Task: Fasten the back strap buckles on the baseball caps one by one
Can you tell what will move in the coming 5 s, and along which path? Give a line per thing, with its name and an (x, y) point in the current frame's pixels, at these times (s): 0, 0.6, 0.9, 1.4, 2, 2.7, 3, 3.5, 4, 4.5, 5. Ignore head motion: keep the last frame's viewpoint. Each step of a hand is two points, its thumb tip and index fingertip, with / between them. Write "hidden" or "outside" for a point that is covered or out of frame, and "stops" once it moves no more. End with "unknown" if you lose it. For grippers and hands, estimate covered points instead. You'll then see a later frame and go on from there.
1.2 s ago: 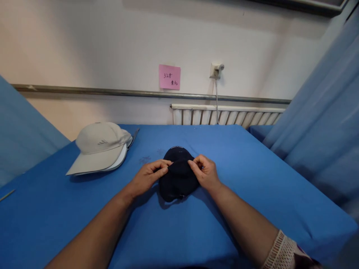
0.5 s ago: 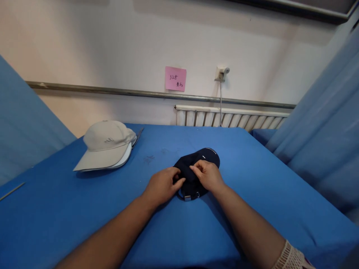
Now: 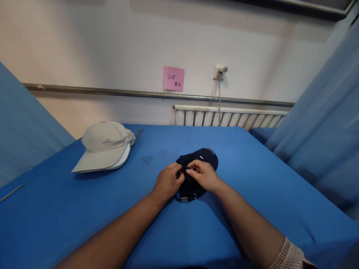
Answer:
dark navy baseball cap: (192, 175) (191, 176) (192, 176) (191, 178) (194, 178) (184, 174) (186, 174) (183, 177) (185, 179) stops
left hand: (181, 175)/(181, 178) (183, 173)/(185, 171) (181, 170)/(180, 167) (180, 171)/(181, 165) (191, 171)/(195, 162) (173, 155)/(178, 152) (173, 151)/(179, 150) (169, 153)/(174, 153) (169, 152)/(172, 150) (167, 151)/(170, 149) (160, 154)/(161, 152)
right hand: (187, 171)/(186, 169) (189, 167)/(192, 165) (195, 161)/(197, 158) (194, 162)/(196, 161) (207, 156)/(210, 163) (203, 158)/(202, 162) (198, 165)/(200, 170) (193, 171)/(190, 166) (197, 162)/(197, 161) (193, 154)/(194, 159) (194, 162)/(194, 165)

